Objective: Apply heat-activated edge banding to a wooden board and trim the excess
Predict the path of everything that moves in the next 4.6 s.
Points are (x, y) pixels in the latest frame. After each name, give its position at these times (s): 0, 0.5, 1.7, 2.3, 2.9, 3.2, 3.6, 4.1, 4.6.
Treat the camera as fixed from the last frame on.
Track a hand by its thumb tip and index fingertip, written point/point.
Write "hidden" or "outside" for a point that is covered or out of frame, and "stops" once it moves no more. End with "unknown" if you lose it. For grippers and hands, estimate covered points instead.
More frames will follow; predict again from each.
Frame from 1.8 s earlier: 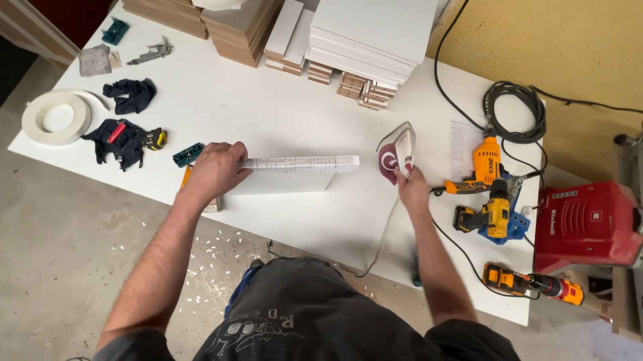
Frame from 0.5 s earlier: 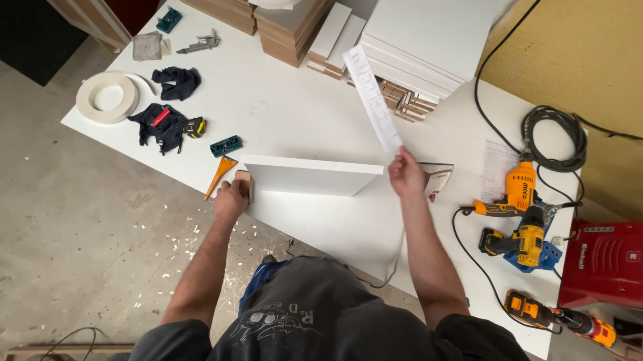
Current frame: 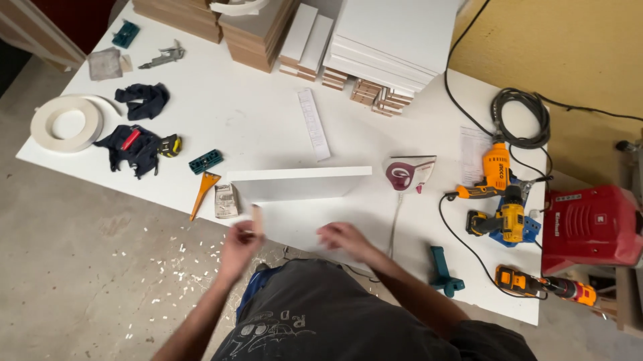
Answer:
white square board: (297, 183) (301, 183) (301, 187) (282, 185) (300, 182) (298, 183) (288, 183) (304, 189) (290, 185)
small wooden block: (257, 219) (385, 176) (247, 171) (292, 178) (353, 171) (380, 168) (317, 172) (240, 172) (305, 173)
left hand: (266, 237)/(252, 225) (254, 203)/(224, 191) (273, 184)/(259, 174) (271, 186)/(253, 179) (268, 183)/(249, 176) (268, 184)/(249, 178) (271, 183)/(252, 175) (272, 186)/(260, 169) (269, 182)/(251, 176)
right hand: (321, 230)/(318, 231) (378, 188)/(377, 159) (241, 184)/(240, 160) (290, 189)/(288, 164) (390, 182)/(391, 172) (379, 180)/(377, 158) (317, 183)/(315, 162) (234, 184)/(234, 160) (303, 185)/(301, 163)

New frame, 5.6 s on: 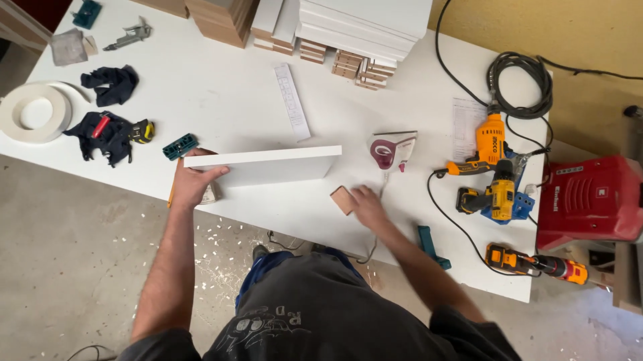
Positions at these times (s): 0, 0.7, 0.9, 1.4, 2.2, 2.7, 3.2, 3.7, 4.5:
white square board: (267, 165) (266, 163) (265, 164) (291, 163) (287, 165) (289, 161) (286, 162) (234, 172) (267, 165)
teal edge banding end cutter with handle: (430, 248) (379, 231) (298, 210) (196, 185) (192, 157) (193, 157) (187, 157) (113, 224) (251, 114)
left hand: (230, 172)/(212, 162) (213, 170)/(197, 156) (212, 171)/(200, 160) (208, 169)/(202, 157) (211, 171)/(204, 162) (171, 167)/(186, 156) (180, 136)/(191, 151) (94, 230)/(112, 213) (285, 90)/(279, 90)
right hand: (351, 201)/(349, 196) (391, 234)/(390, 223) (309, 224)/(305, 203) (214, 196)/(203, 174) (204, 173)/(211, 147) (210, 175)/(216, 155) (206, 175)/(209, 155) (220, 191)/(223, 152) (321, 163)/(330, 152)

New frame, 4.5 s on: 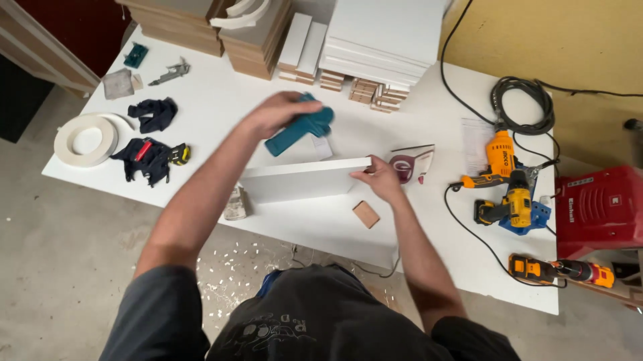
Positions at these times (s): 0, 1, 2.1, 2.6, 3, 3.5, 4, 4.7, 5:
white square board: (303, 178) (317, 184) (285, 174) (307, 175) (315, 200) (290, 233) (309, 226) (317, 220) (316, 221)
teal edge banding end cutter with handle: (303, 126) (355, 158) (365, 161) (426, 205) (429, 278) (427, 258) stops
left hand: (333, 105)/(323, 108) (381, 148)/(369, 151) (354, 174)/(345, 159) (323, 182)/(328, 144) (294, 205)/(309, 192) (294, 269)/(299, 260) (306, 266)/(315, 258) (292, 229)/(291, 216) (218, 178)/(210, 160)
right hand: (353, 175)/(360, 165) (347, 174)/(358, 172) (368, 145)/(367, 153) (431, 195)/(417, 186) (438, 278)/(444, 282) (418, 243)/(432, 237) (361, 242)/(364, 246) (345, 262)/(349, 267) (352, 263)/(352, 269)

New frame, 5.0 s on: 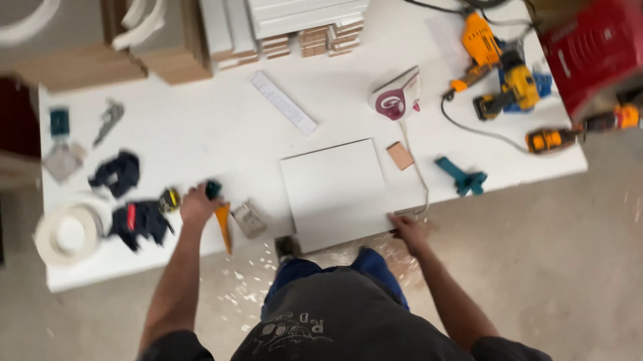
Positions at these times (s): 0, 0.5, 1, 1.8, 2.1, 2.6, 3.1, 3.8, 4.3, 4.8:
white square board: (337, 193) (325, 194) (326, 190) (326, 190) (328, 189) (328, 190) (330, 189) (323, 191) stops
teal rectangular edge trimmer: (212, 189) (285, 195) (317, 281) (287, 255) (293, 253) (382, 231) (356, 272) (280, 293) (233, 162) (235, 155)
left hand: (222, 200)/(204, 186) (287, 188)/(297, 175) (336, 215)/(350, 206) (337, 218)/(350, 200) (337, 217)/(350, 200) (336, 220)/(350, 205) (338, 216)/(352, 202) (316, 271)/(327, 261) (237, 168)/(243, 150) (236, 168)/(243, 149)
right hand: (390, 215)/(392, 219) (338, 240)/(345, 233) (318, 275)/(334, 270) (291, 249)/(306, 249) (297, 246)/(310, 247) (386, 224)/(399, 228) (362, 261)/(365, 265) (280, 295)/(300, 286) (263, 232)/(268, 229) (377, 173)/(382, 165)

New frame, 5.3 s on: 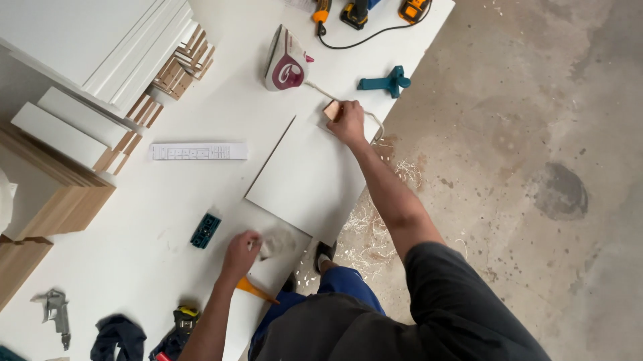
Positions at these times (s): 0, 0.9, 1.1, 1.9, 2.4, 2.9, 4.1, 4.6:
small wooden block: (333, 110) (359, 330) (353, 340) (340, 342) (347, 341) (354, 341) hidden hidden
worn piece of sandpaper: (275, 244) (336, 270) (346, 273) (337, 315) (360, 332) (362, 326) (337, 303) (366, 267)
left hand: (261, 244)/(258, 240) (328, 245)/(336, 243) (325, 269)/(329, 265) (333, 312)/(338, 297) (339, 346)/(351, 357) (333, 355)/(345, 324) (342, 292)/(344, 292) (348, 206)/(345, 189)
right hand: (333, 126)/(341, 107) (348, 336)/(361, 307) (361, 340)/(347, 305) (325, 341)/(342, 315) (344, 344)/(363, 311) (338, 339)/(365, 320) (331, 314)/(340, 297) (372, 260)/(375, 248)

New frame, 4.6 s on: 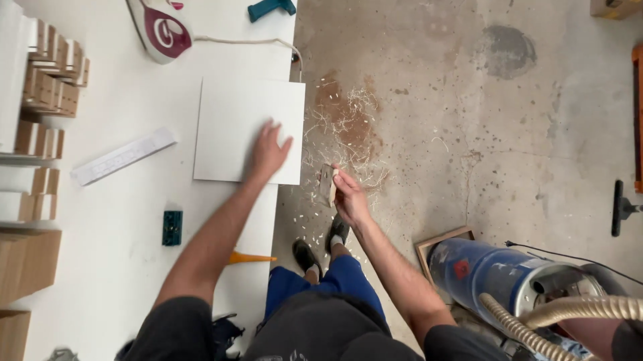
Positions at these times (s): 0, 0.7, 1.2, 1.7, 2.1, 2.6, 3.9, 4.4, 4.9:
white square board: (249, 131) (250, 122) (250, 118) (251, 119) (251, 119) (252, 116) (253, 120) stops
worn piece of sandpaper: (332, 186) (306, 161) (307, 154) (309, 91) (310, 78) (308, 154) (308, 97) (305, 142) (307, 162)
left hand: (290, 140)/(278, 125) (284, 118)/(267, 95) (285, 118)/(269, 95) (286, 121)/(271, 96) (287, 121)/(272, 96) (285, 116)/(272, 93) stops
right hand: (335, 177)/(334, 166) (298, 170)/(302, 160) (302, 160)/(304, 152) (302, 95)/(302, 91) (302, 85)/(304, 76) (316, 148)/(309, 146) (310, 105)/(305, 93) (315, 135)/(300, 143) (314, 156)/(307, 152)

